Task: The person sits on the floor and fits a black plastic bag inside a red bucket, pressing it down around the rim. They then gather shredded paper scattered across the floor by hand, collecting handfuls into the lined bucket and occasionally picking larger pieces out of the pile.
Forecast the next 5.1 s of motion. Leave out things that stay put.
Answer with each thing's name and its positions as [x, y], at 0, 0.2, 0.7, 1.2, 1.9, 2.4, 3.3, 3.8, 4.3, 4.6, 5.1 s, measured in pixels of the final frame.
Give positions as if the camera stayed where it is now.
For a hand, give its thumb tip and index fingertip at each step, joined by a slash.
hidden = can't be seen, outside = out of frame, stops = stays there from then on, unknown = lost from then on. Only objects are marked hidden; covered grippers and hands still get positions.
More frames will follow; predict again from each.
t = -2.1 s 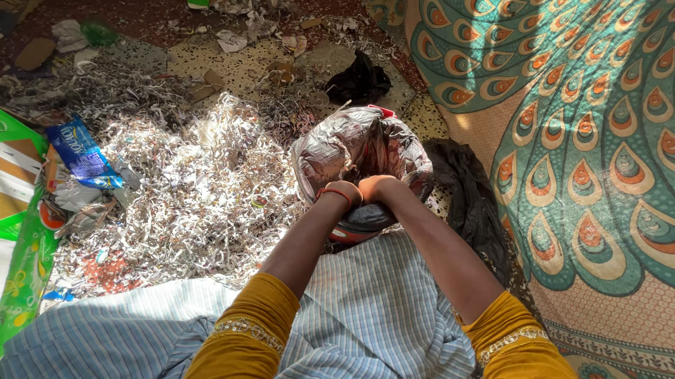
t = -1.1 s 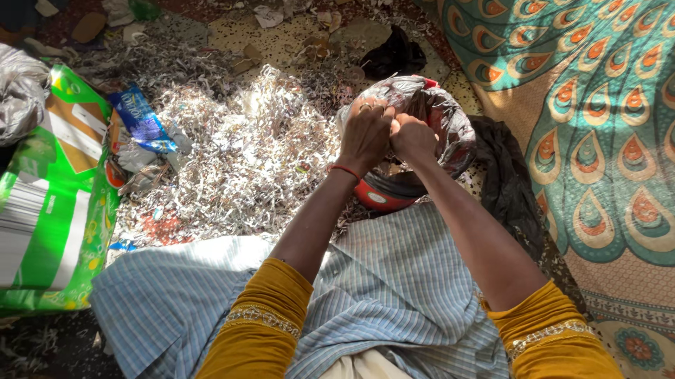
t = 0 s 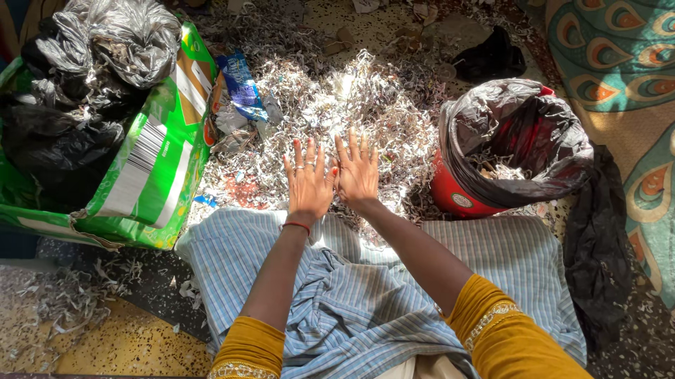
translucent white scrap with paper shreds: hidden hidden hidden [344, 91] [344, 91] [344, 91] [290, 129] [314, 155] [322, 157] [330, 165] [333, 185]
crumpled white paper: hidden hidden hidden hidden hidden hidden [362, 136] [356, 159] [350, 160] [351, 169] [359, 176]
left hand: [335, 167]/[322, 146] [339, 175]/[334, 171] [334, 166]/[327, 163] [328, 145]/[324, 120] [350, 135]/[326, 104] [339, 141]/[323, 104] [291, 149]/[275, 126] [319, 151]/[305, 142] [326, 159]/[309, 141] [333, 171]/[332, 159] [341, 174]/[325, 147]
right hand: [331, 156]/[336, 129] [343, 175]/[341, 145] [351, 156]/[350, 138] [350, 159]/[331, 134] [348, 157]/[341, 141] [350, 167]/[341, 149] [347, 156]/[362, 143] [356, 162]/[360, 155] [352, 164]/[348, 153] [355, 178]/[341, 162] [359, 185]/[347, 169]

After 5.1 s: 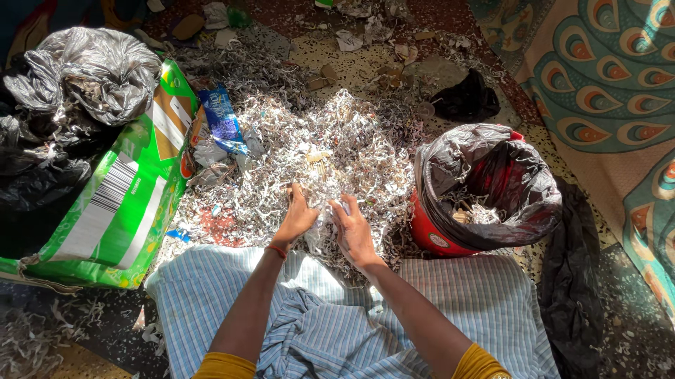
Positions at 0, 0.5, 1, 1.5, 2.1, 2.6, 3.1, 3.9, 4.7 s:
translucent white scrap with paper shreds: [313, 218] [304, 163] [423, 111] [463, 170] hidden hidden hidden hidden hidden
crumpled white paper: [337, 213] [361, 162] [524, 125] [499, 177] [472, 210] [463, 216] [468, 210] stops
left hand: [322, 206]/[307, 180] [304, 175]/[289, 142] [432, 133]/[427, 102] [454, 177]/[457, 174] [440, 201]/[435, 199] [426, 219]/[421, 211] [455, 202]/[456, 165] [466, 141]/[461, 119] [457, 150]/[464, 130]
right hand: [340, 218]/[328, 202] [360, 163]/[342, 152] [501, 130]/[493, 116] [473, 189]/[478, 170] [448, 215]/[448, 211] [443, 229]/[424, 220] [466, 180]/[465, 177] [494, 124]/[496, 127] [477, 158]/[487, 137]

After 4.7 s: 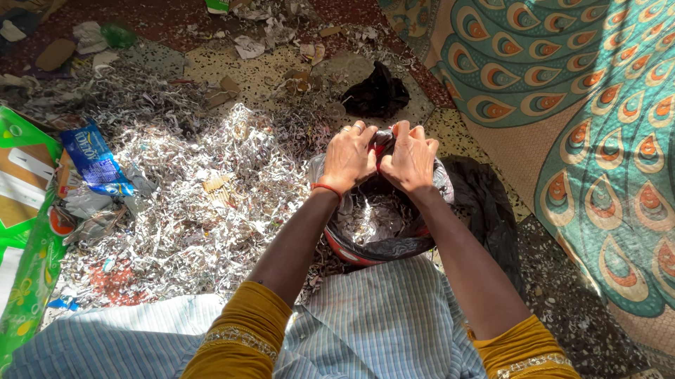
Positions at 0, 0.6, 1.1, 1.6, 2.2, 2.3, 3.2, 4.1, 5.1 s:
small brown cardboard piece: [216, 184] [216, 184] [216, 184] [216, 184] [216, 184] [216, 184] [232, 200] [152, 197] [173, 187]
left hand: [372, 150]/[373, 129] [373, 141]/[366, 111] [285, 159]/[271, 123] [255, 209]/[238, 181] [251, 221]/[239, 221] [248, 220]/[237, 212] [240, 227]/[228, 182] [184, 197]/[160, 200] [228, 204]/[180, 181]
right hand: [392, 155]/[397, 133] [372, 141]/[387, 114] [283, 147]/[280, 111] [256, 193]/[252, 169] [281, 243]/[271, 218] [277, 237]/[269, 218] [271, 252]/[264, 223] [255, 184]/[240, 179] [258, 195]/[253, 171]

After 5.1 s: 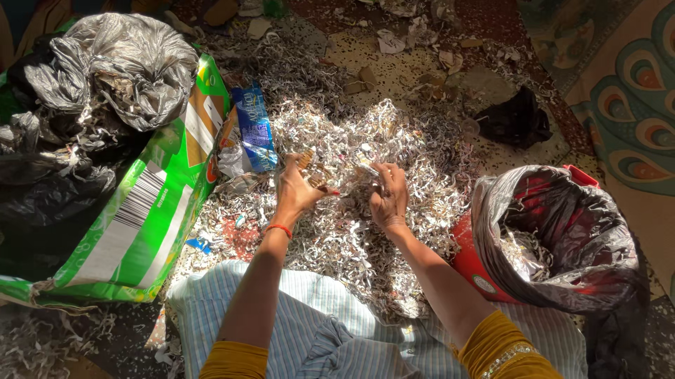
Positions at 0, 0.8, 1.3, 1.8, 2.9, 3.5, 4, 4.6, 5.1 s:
small brown cardboard piece: [304, 161] [329, 187] [310, 144] [387, 51] [463, 193] [448, 202] [448, 202] hidden hidden
clump of shredded paper with dangling strips: [366, 168] [362, 186] [417, 145] [626, 94] [620, 251] [565, 266] [571, 247] [592, 287] [592, 287]
left hand: [339, 190]/[300, 155] [314, 196]/[316, 185] [295, 154]/[299, 148] [373, 68]/[375, 52] [474, 233]/[478, 194] [464, 268]/[461, 240] [462, 275]/[459, 246] [505, 218]/[503, 199] [433, 190]/[422, 150]
right hand: [373, 189]/[372, 164] [350, 193]/[339, 170] [391, 137]/[372, 122] [519, 56]/[497, 29] [474, 246]/[478, 206] [470, 261]/[466, 242] [469, 261]/[468, 252] [502, 207]/[498, 207] [438, 178]/[452, 152]

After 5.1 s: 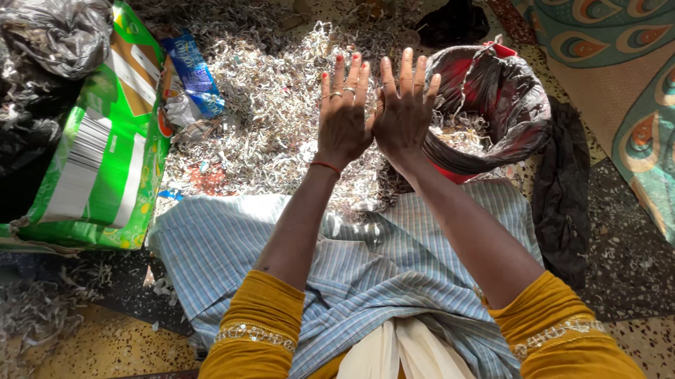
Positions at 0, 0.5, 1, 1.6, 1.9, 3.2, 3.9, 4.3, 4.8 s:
handful of shredded paper: hidden hidden hidden [353, 173] [368, 180] [368, 171] [365, 177] [363, 164] [409, 36]
left hand: [379, 103]/[360, 65] [358, 177]/[341, 140] [368, 185]/[352, 149] [345, 186]/[344, 167] [370, 199]/[361, 175] [331, 167]/[327, 174] [341, 183]/[340, 165] [320, 182]/[324, 147] [356, 49]/[354, 27]
right hand: [381, 90]/[387, 60] [360, 154]/[365, 129] [375, 167]/[373, 145] [356, 196]/[360, 167] [380, 176]/[385, 166] [414, 163]/[418, 148] [383, 166]/[392, 158] [392, 176]/[387, 156] [436, 43]/[429, 38]

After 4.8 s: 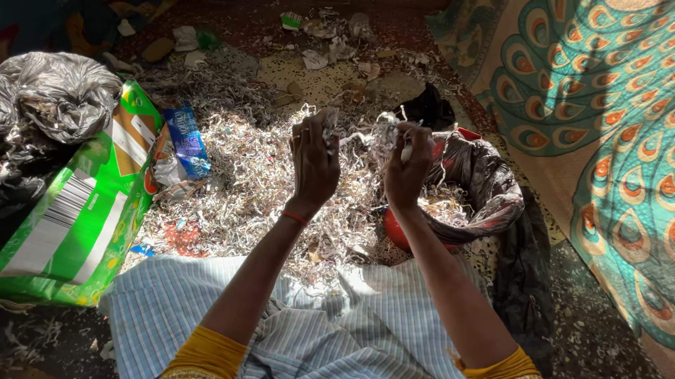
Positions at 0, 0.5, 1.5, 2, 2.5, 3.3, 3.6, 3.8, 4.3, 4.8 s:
handful of shredded paper: [364, 133] [504, 113] [442, 193] [445, 203] stops
left hand: [332, 130]/[331, 113] [467, 110]/[462, 90] [417, 236]/[415, 231] [413, 237]/[412, 233] [421, 198]/[423, 192] [353, 165]/[345, 135] [338, 215]/[336, 185] [336, 248]/[336, 218] [336, 263]/[327, 242] [332, 263]/[324, 246]
right hand: [401, 131]/[396, 127] [511, 116]/[510, 107] [421, 228]/[418, 223] [420, 230]/[418, 227] [427, 198]/[433, 191] [352, 170]/[362, 146] [341, 216]/[345, 195] [336, 243]/[339, 219] [338, 255]/[356, 222] [363, 237]/[362, 227]

